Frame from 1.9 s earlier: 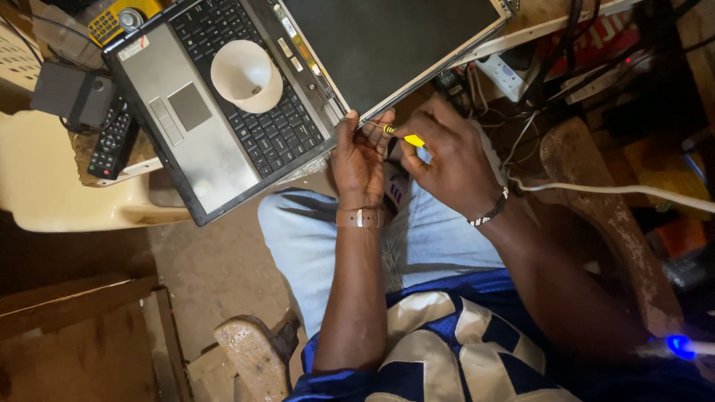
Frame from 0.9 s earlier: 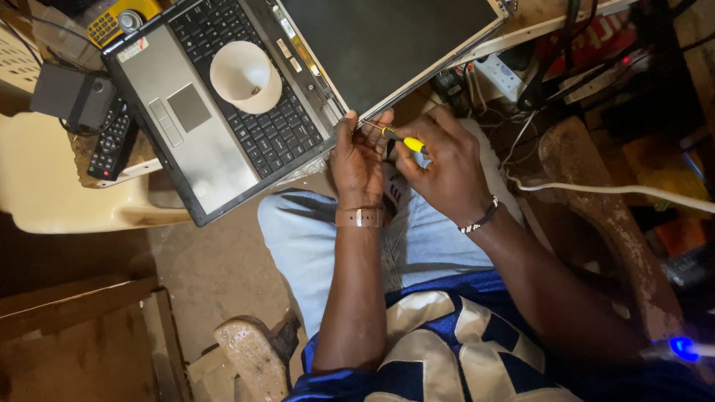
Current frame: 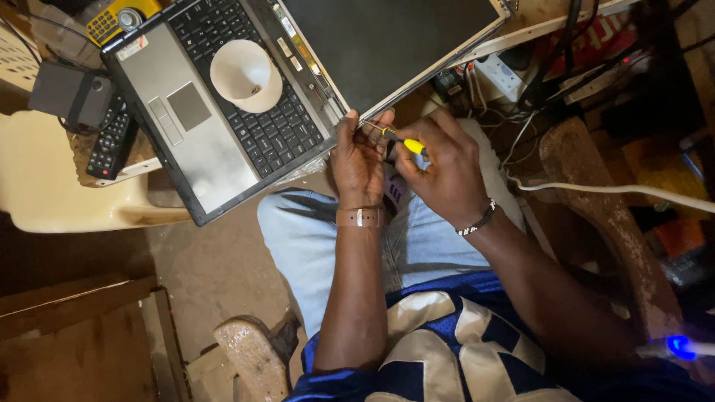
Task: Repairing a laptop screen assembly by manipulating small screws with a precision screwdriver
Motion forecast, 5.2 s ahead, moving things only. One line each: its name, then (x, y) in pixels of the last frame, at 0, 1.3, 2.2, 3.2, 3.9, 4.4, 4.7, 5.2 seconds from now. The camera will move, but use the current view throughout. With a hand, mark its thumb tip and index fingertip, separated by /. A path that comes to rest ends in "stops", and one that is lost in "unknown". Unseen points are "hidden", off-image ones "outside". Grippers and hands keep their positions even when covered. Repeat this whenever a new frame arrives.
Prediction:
yellow and black precision screwdriver: (400, 140) (401, 141) (400, 137) (401, 145) (435, 175) (473, 89) (514, 71) (506, 41)
left hand: (357, 114)/(361, 120) (357, 113)/(362, 119) (356, 113)/(361, 117) (353, 114)/(366, 118) (371, 159)/(387, 154) (358, 154)/(367, 159) (381, 116)/(375, 120) (396, 138)/(397, 147)
right hand: (403, 144)/(401, 136) (405, 145)/(403, 137) (401, 136)/(402, 130) (404, 147)/(401, 140) (435, 174)/(434, 166) (489, 108)/(464, 95) (481, 74)/(493, 70) (467, 54)/(479, 54)

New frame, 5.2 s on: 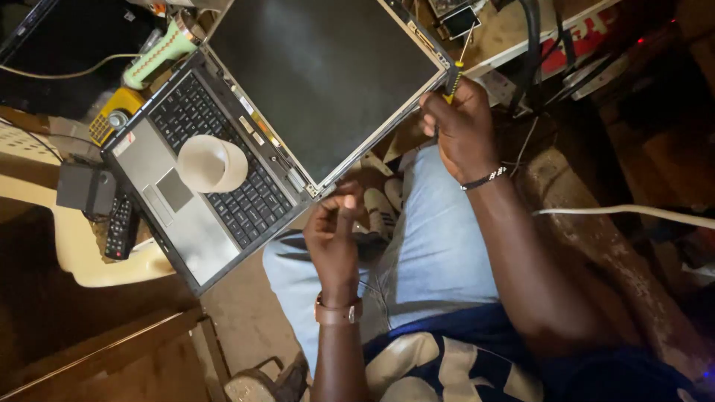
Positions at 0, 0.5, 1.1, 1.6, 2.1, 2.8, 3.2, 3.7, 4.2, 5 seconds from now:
yellow and black precision screwdriver: (455, 78) (383, 146) (366, 149) (375, 162) (375, 250) (381, 261) (382, 258) (382, 257) (383, 259) (362, 217)
left hand: (351, 197)/(354, 204) (336, 196)/(341, 202) (328, 199)/(333, 204) (321, 203)/(330, 202) (321, 214)/(325, 195) (332, 227)/(327, 209) (334, 227)/(330, 208) (336, 229)/(331, 210) (337, 235)/(330, 209) (300, 182)/(337, 171)
right hand: (416, 97)/(428, 96) (343, 164)/(355, 162) (341, 165)/(353, 158) (356, 177)/(365, 165) (374, 254)/(358, 238) (381, 262)/(358, 251) (388, 261)/(361, 248) (387, 262)/(360, 249) (386, 262)/(363, 249) (366, 223)/(354, 203)

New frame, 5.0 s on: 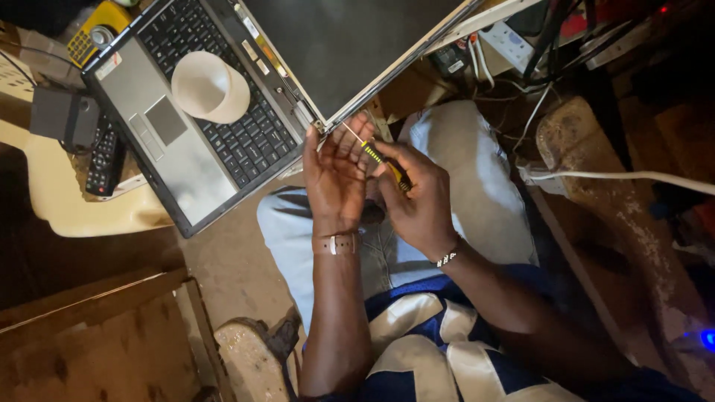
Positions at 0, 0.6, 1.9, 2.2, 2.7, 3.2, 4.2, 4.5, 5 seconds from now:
yellow and black precision screwdriver: (379, 159) (374, 155) (369, 156) (369, 156) (369, 157) (368, 157) (368, 157) (368, 158) (362, 158)
left hand: (310, 129)/(348, 121) (315, 120)/(333, 120) (316, 122)/(330, 119) (316, 122)/(330, 119) (316, 122)/(332, 118) (317, 121)/(332, 117) (319, 123)/(333, 118) stops

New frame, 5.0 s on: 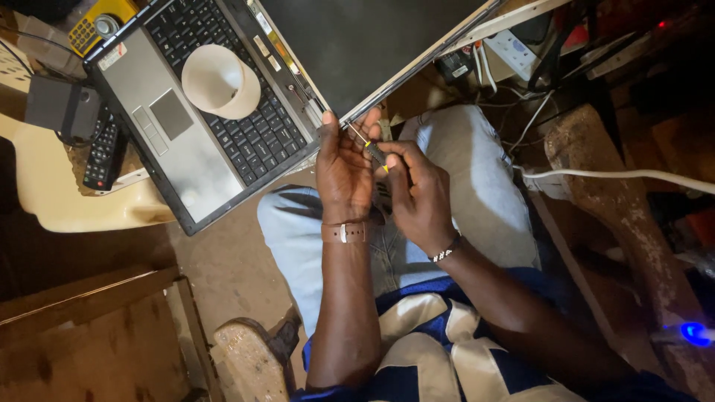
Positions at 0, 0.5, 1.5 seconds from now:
right hand: (395, 157)/(378, 145) (385, 163)/(377, 151) (374, 168)/(367, 151)

